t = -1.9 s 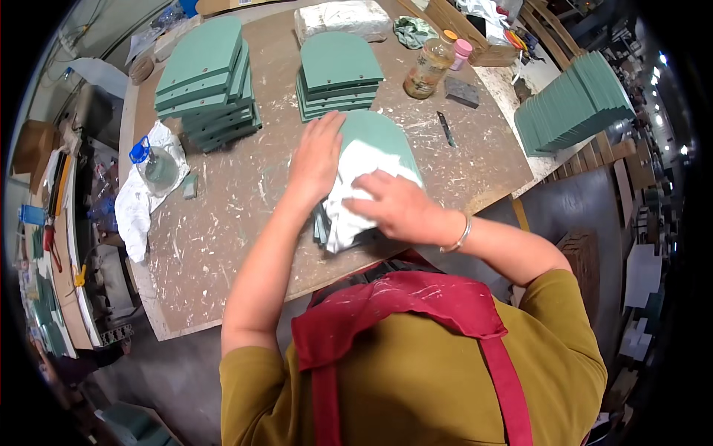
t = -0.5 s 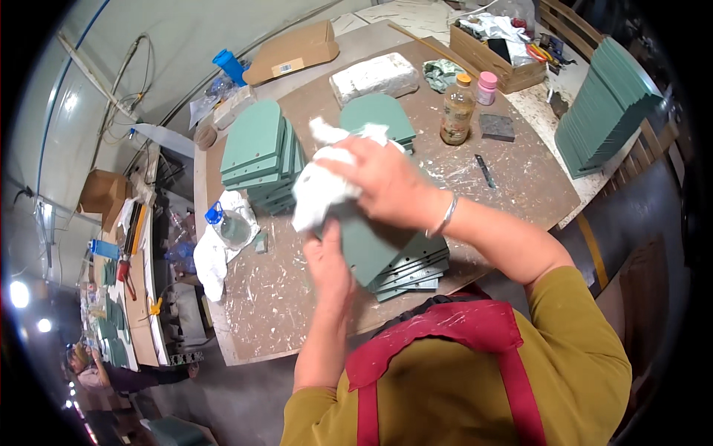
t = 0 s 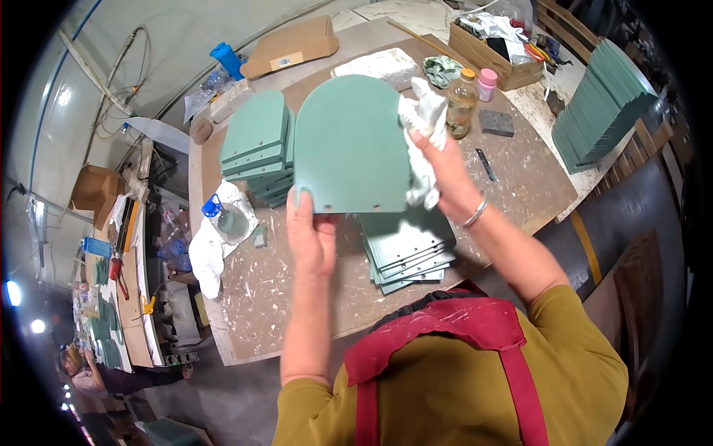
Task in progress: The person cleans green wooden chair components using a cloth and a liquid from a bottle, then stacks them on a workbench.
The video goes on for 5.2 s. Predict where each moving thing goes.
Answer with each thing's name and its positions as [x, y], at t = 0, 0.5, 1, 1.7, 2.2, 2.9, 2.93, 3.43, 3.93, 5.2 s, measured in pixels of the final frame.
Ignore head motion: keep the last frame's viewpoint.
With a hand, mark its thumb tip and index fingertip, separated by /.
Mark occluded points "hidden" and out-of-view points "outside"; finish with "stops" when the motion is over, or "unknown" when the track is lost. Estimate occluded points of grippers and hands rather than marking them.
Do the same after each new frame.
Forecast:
white wiping cloth: [423, 136] [432, 185] [489, 188] [382, 167] [400, 207] [370, 172] [376, 174] [453, 183] [378, 198] [442, 195]
green arched wooden panel: [352, 147] [340, 107] [375, 103] stops
green arched wooden panel: [403, 229] [403, 229] [403, 229] [403, 229] [403, 229] [392, 203] [395, 204] [366, 170] [370, 245] [360, 152]
left hand: [299, 193]/[307, 175] [306, 115]/[308, 107] [343, 113]/[327, 100] [456, 239]/[455, 210] [372, 194]/[365, 183] [360, 169]/[365, 154] [360, 169]/[363, 153] [311, 158]/[330, 147] [389, 184]/[413, 173] [320, 163]/[323, 152]
right hand: [413, 132]/[404, 121] [438, 174]/[432, 159] [503, 176]/[491, 170] [391, 171]/[389, 159] [415, 228]/[403, 201] [413, 177]/[363, 164] [411, 171]/[369, 151] [441, 192]/[433, 167] [400, 197]/[358, 171] [436, 199]/[425, 190]

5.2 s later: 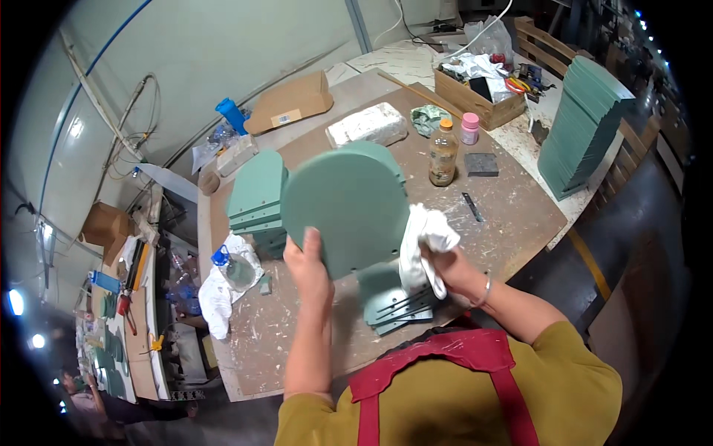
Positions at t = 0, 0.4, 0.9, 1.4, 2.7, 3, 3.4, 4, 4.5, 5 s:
white wiping cloth: [423, 243] [441, 238] [407, 175] [467, 218] [401, 238] [449, 211] [392, 207] [394, 242] [419, 270] [426, 253]
green arched wooden panel: [345, 212] [319, 239] [389, 227] [362, 166] stops
green arched wooden panel: [388, 285] [388, 285] [388, 285] [388, 285] [388, 285] [388, 285] [379, 252] [365, 248] [348, 213] [289, 255]
left hand: [310, 224]/[314, 214] [320, 218]/[324, 198] [358, 207]/[357, 195] [353, 177]/[336, 166] [368, 242]/[352, 226] [372, 245]/[363, 232] [371, 243]/[362, 235] [385, 252]/[375, 235] [297, 216]/[304, 202] [287, 218]/[315, 208]
right hand: [417, 248]/[408, 240] [443, 243]/[438, 221] [419, 183]/[407, 157] [477, 203]/[469, 197] [421, 239]/[405, 227] [449, 216]/[442, 206] [399, 223]/[398, 219] [410, 238]/[385, 214] [426, 264]/[422, 250] [433, 258]/[428, 231]

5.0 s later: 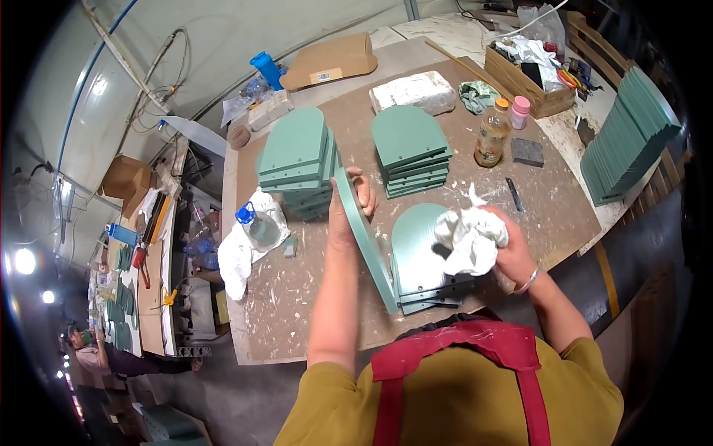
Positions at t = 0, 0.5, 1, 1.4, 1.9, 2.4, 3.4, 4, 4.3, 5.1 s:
white wiping cloth: [471, 236] [463, 203] [426, 279] [455, 215] [429, 226] [465, 205] [515, 190] [524, 182] [529, 193] [552, 192]
bottle with orange cap: [492, 134] [492, 134] [492, 134] [492, 134] [492, 134] [492, 134] [492, 134] [492, 134] [492, 134] [524, 166]
green arched wooden panel: [363, 234] [392, 212] [429, 241] [422, 219] [428, 240] [420, 227] [406, 226] [434, 251] stops
left hand: [328, 179]/[359, 172] [340, 173]/[364, 172] [426, 191]/[449, 193] [385, 171]/[400, 175] [406, 225]/[403, 214] [412, 244]/[406, 227] [382, 248]/[374, 227] [444, 193]/[435, 165] [512, 172]/[512, 170] [508, 182]/[515, 149]
right hand: [478, 243]/[476, 214] [468, 202]/[456, 188] [445, 289]/[410, 271] [474, 231]/[462, 216] [448, 228]/[434, 191] [462, 218]/[455, 188] [535, 177]/[517, 173] [545, 176]/[523, 168] [545, 190]/[530, 182] [562, 186]/[546, 178]

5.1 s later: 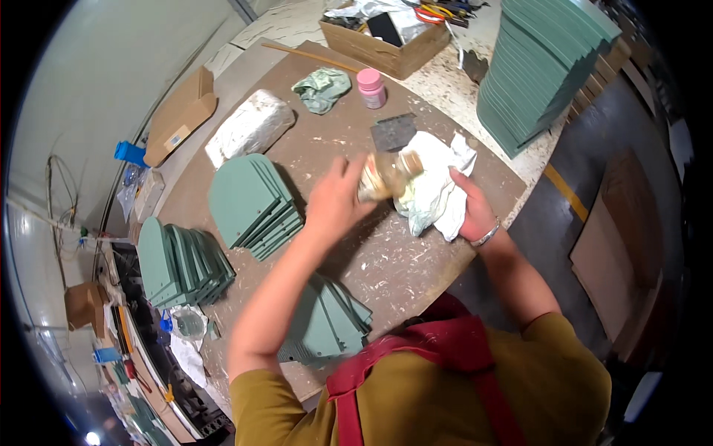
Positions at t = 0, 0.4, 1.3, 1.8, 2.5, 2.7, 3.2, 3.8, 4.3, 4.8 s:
white wiping cloth: [435, 184] [419, 205] [416, 206] [418, 203] [403, 201] [412, 212] [384, 216] [292, 292] [308, 294] [272, 340]
bottle with orange cap: [377, 178] [338, 214] [341, 221] [328, 224] [331, 158] [323, 165] stops
green arched wooden panel: [310, 323] [310, 323] [310, 323] [310, 323] [310, 323] [310, 323] [288, 330] [286, 333] [297, 331] [289, 347]
left hand: [368, 200]/[361, 156] [347, 219]/[359, 182] [350, 229]/[363, 192] [338, 227]/[347, 192] [348, 174]/[318, 142] [291, 269]/[260, 242] [268, 339]/[253, 328] [282, 354]/[270, 344] [292, 348]/[269, 333] [288, 366]/[273, 352]
right hand: [446, 173]/[422, 167] [441, 180]/[413, 177] [431, 187]/[405, 185] [433, 184]/[406, 183] [421, 179]/[395, 181] [427, 193]/[404, 195] [401, 195]/[372, 193] [304, 293]/[283, 268] [308, 285]/[294, 263] [293, 347]/[264, 324]

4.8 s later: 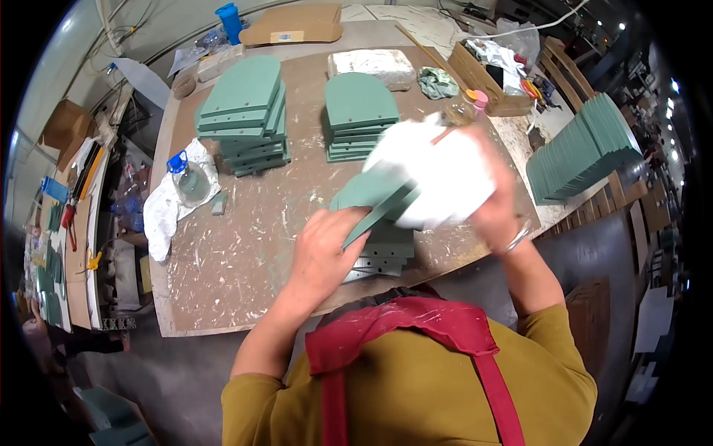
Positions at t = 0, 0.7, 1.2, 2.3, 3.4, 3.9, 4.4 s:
white wiping cloth: [429, 173] [417, 170] [403, 188] [382, 166] [407, 175] [368, 186] [357, 208]
green arched wooden panel: [379, 217] [379, 213] [372, 216] [375, 219] [374, 205] [421, 168] [421, 168]
green arched wooden panel: [362, 195] [362, 195] [362, 195] [362, 195] [362, 195] [366, 215] [349, 242]
left hand: [363, 237]/[364, 212] [365, 232]/[365, 213] [360, 230]/[358, 210] [367, 233]/[365, 218] [359, 227]/[358, 208] [354, 238]/[351, 218] [345, 254]/[345, 230]
right hand: [447, 185]/[440, 153] [413, 189]/[411, 160] [404, 205]/[391, 180] [385, 190]/[385, 181] [408, 156]/[399, 156] [386, 191]/[387, 172] [383, 198]/[374, 176]

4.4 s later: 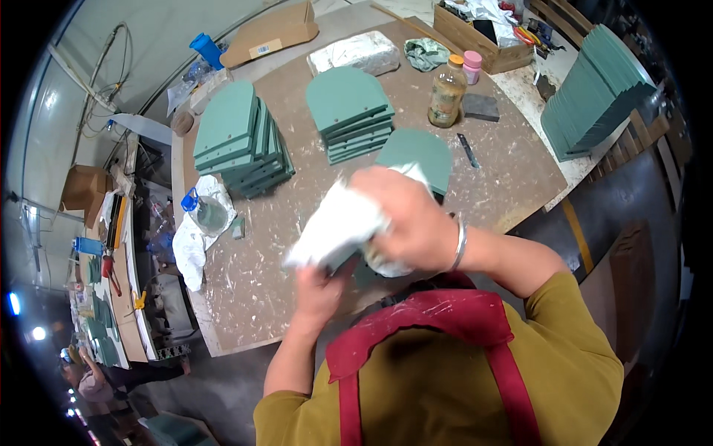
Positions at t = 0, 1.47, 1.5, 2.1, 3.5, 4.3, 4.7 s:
white wiping cloth: [340, 223] [382, 208] [367, 213] [381, 202] [387, 242] [361, 234] [343, 207]
green arched wooden panel: [348, 252] [354, 234] [350, 237] [352, 226] [293, 217] [310, 224] [341, 203]
left hand: [351, 260]/[346, 238] [346, 244]/[344, 226] [345, 244]/[343, 227] [343, 241]/[341, 223] [239, 210]/[251, 195] [264, 203]/[276, 193] [293, 181]/[308, 175]
right hand: [364, 206]/[350, 186] [377, 195]/[358, 187] [364, 205]/[347, 194] [379, 192]/[364, 177] [398, 237]/[374, 215] [377, 221]/[348, 208] [348, 235]/[315, 224]

